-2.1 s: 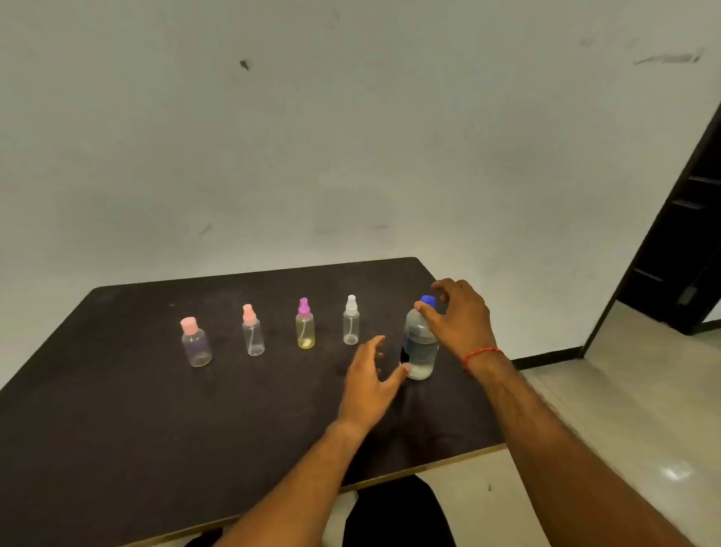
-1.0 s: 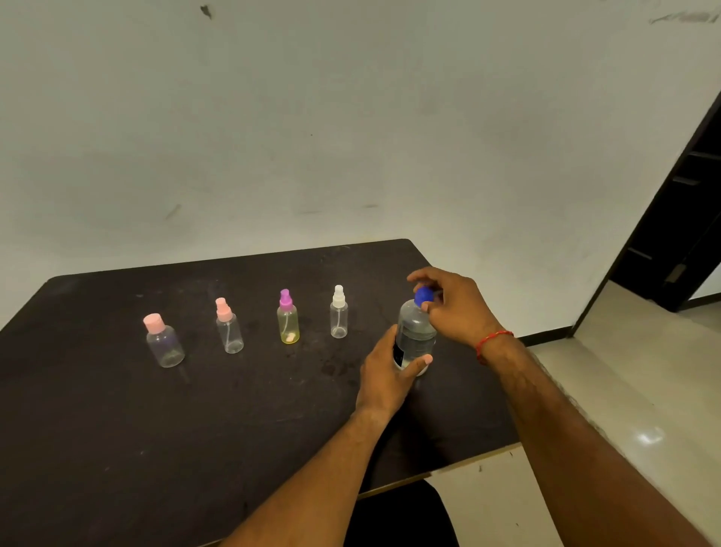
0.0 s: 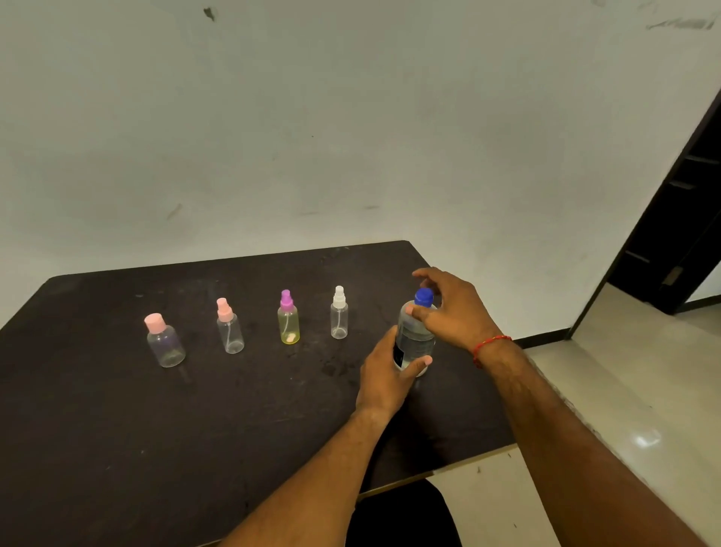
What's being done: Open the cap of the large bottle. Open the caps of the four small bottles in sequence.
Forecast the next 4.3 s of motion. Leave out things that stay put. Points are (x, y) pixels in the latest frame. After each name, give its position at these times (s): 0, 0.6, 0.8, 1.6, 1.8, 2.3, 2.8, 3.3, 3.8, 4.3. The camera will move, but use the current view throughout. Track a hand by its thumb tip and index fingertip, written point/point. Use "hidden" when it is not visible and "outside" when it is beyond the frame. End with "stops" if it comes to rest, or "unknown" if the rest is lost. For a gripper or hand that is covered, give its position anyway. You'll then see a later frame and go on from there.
blue bottle cap: (424, 295) (425, 294) (425, 293) (456, 325) (446, 366) (437, 393) (436, 397) (436, 397) hidden hidden
small slim clear bottle: (339, 323) (339, 323) (339, 323) (339, 323) (339, 323) (339, 323) (339, 323) (339, 323) (336, 322) (325, 328)
left hand: (431, 356)/(414, 326) (431, 356)/(416, 330) (432, 355)/(414, 330) (432, 357)/(412, 326) (427, 359)/(407, 325) (394, 365)/(370, 334) (337, 355)/(324, 337) (334, 339)/(318, 322) (342, 328)/(327, 313) (338, 334)/(334, 323)
right hand: (407, 308)/(413, 277) (414, 303)/(415, 280) (413, 304)/(417, 290) (439, 327)/(454, 318) (437, 373)/(452, 352) (430, 404)/(441, 374) (405, 390)/(411, 373) (330, 312)/(338, 294) (330, 301)/(336, 295) (321, 308)/(331, 304)

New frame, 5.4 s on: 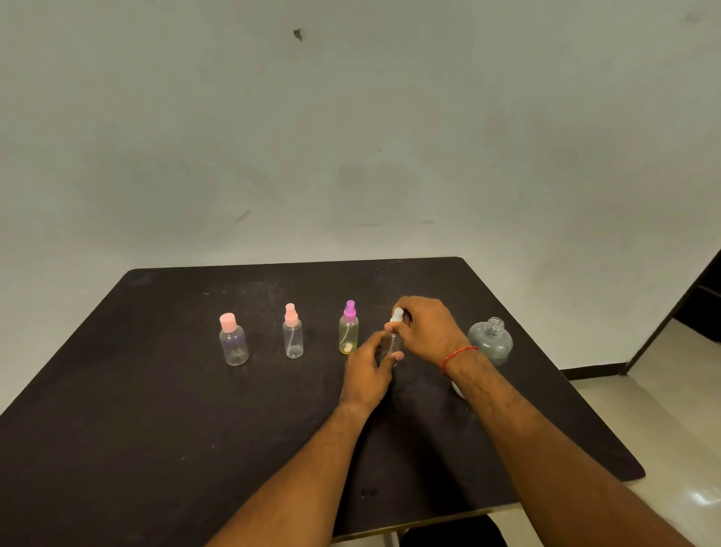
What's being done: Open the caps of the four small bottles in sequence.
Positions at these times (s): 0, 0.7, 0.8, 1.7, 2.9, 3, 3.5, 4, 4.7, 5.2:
white spray top with tube: (397, 316) (400, 317) (401, 317) (398, 320) (398, 320) (399, 318) (398, 319) (400, 319) (438, 313) (410, 349)
left hand: (402, 352)/(399, 337) (405, 352)/(397, 337) (404, 352)/(396, 338) (402, 353)/(398, 337) (400, 353)/(395, 339) (400, 353)/(396, 338) (400, 353)/(395, 340) (400, 355)/(396, 340) (397, 350)/(387, 341) (393, 346)/(385, 341)
right hand: (386, 323)/(395, 321) (386, 323)/(397, 319) (384, 320)/(400, 317) (393, 332)/(395, 322) (389, 336)/(380, 313) (381, 329)/(388, 306) (384, 333)/(382, 310) (390, 334)/(382, 314) (433, 315)/(435, 308) (406, 347)/(404, 342)

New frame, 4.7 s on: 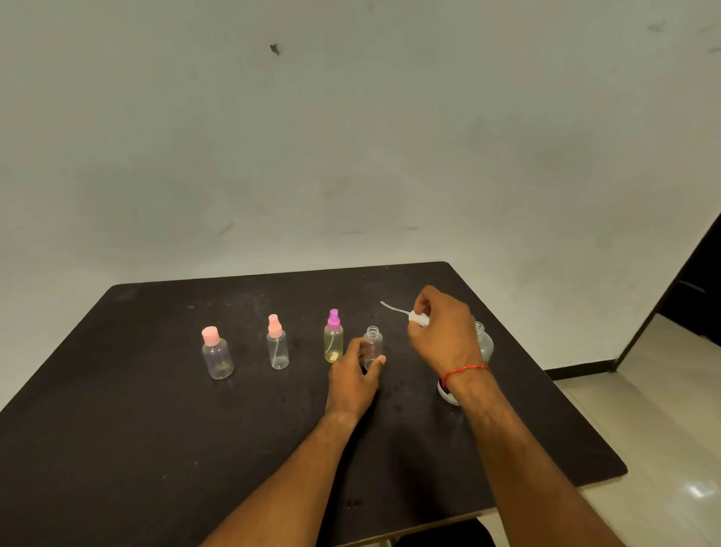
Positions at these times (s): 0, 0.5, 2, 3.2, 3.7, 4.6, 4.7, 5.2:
white spray top with tube: (419, 319) (395, 356) (394, 354) hidden hidden hidden hidden (391, 359)
small yellowish bottle: (333, 344) (333, 344) (333, 344) (318, 353) stops
left hand: (382, 357)/(373, 348) (379, 353)/(371, 349) (363, 360)/(344, 342) (335, 357)/(334, 340) (338, 353)/(337, 340) (338, 356)/(335, 339) (338, 356)/(334, 342) (337, 358)/(329, 341)
right hand: (415, 321)/(417, 314) (391, 354)/(390, 349) (391, 356)/(396, 340) (316, 329)/(328, 328) (321, 334)/(328, 332) (320, 338)/(325, 327) (323, 341)/(322, 332) (333, 328)/(326, 323)

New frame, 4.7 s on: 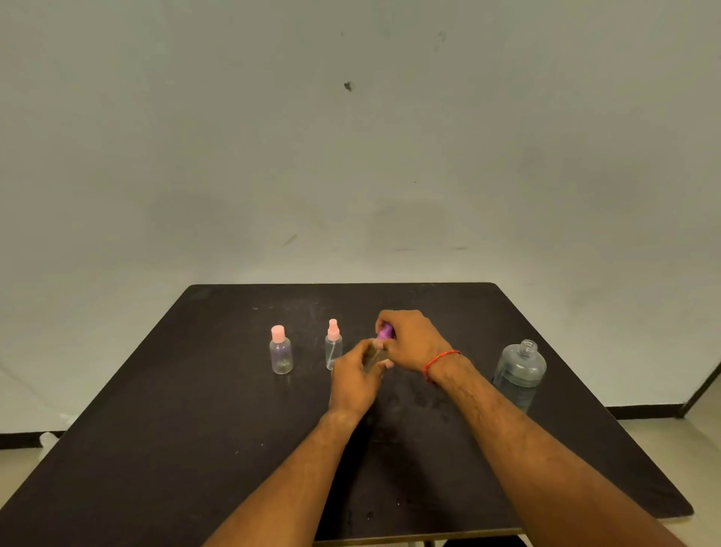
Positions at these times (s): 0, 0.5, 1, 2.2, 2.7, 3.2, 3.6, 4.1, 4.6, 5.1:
purple spray top with tube: (385, 332) (390, 326) (423, 329) (399, 368) (398, 369) (398, 372) (395, 369) stops
small yellowish bottle: (374, 355) (375, 353) (368, 354) (377, 338) (378, 339) (369, 340) stops
small slim clear bottle: (333, 352) (333, 352) (333, 352) (333, 352) (333, 352) (333, 352) (333, 352) (326, 349) (325, 349) (320, 343)
left hand: (390, 362)/(387, 348) (389, 363)/(382, 347) (379, 362)/(373, 355) (385, 353)/(372, 335) (383, 357)/(375, 340) (366, 362)/(355, 347) (334, 358)/(320, 347) (339, 348)/(336, 336) (336, 346)/(335, 335) (334, 341)/(327, 333)
right hand: (378, 346)/(378, 337) (389, 334)/(382, 329) (416, 331)/(416, 326) (390, 370)/(395, 366) (392, 370)/(396, 368) (390, 374)/(395, 372) (355, 353)/(362, 344) (326, 325)/(333, 324) (333, 341)/(326, 335) (327, 329)/(322, 323)

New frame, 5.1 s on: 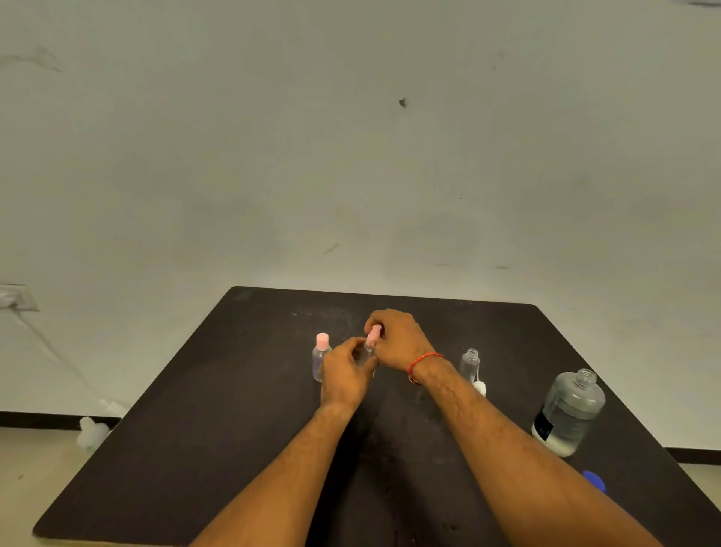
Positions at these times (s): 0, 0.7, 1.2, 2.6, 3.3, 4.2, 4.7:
pink spray top with tube: (374, 334) (377, 330) (375, 331) (402, 363) (390, 386) stops
left hand: (378, 353)/(372, 344) (379, 353)/(375, 344) (378, 356)/(371, 343) (373, 364)/(360, 350) (378, 366)/(365, 352) (378, 368)/(361, 352) (376, 371)/(365, 358)
right hand: (374, 341)/(368, 334) (367, 339)/(373, 334) (369, 338)/(370, 334) (399, 363)/(393, 353) (388, 385)/(386, 384) (386, 382)/(388, 381) (383, 378)/(388, 382)

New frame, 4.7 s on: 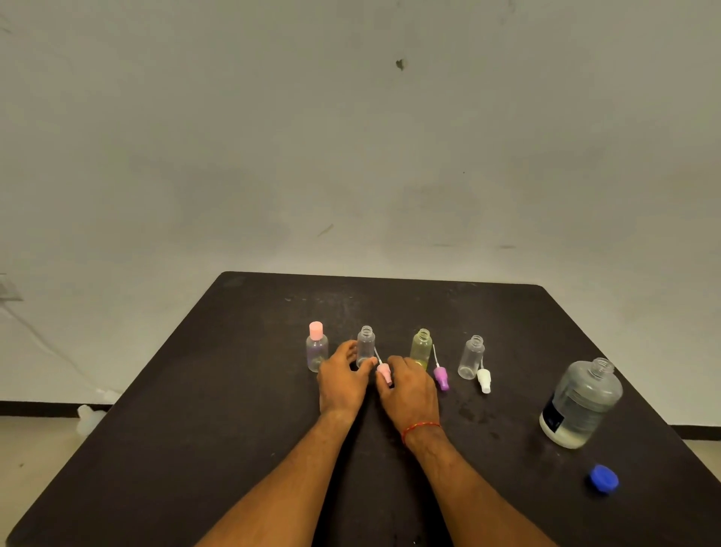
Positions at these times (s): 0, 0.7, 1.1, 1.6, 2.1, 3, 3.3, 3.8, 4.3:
pink spray top with tube: (385, 373) (384, 373) (372, 381) stops
left hand: (373, 360)/(362, 347) (361, 365)/(338, 346) (332, 364)/(319, 354) (322, 354)/(295, 335) (324, 349)/(313, 339) (328, 359)/(319, 342) (326, 359)/(316, 339) (322, 357)/(308, 333) (325, 357)/(311, 335)
right hand: (381, 369)/(386, 372) (376, 372)/(383, 373) (375, 370)/(382, 379) (352, 344)/(361, 333) (324, 341)/(336, 324) (308, 348)/(307, 341) (314, 337)/(316, 330) (311, 343)/(298, 331) (311, 344)/(293, 325)

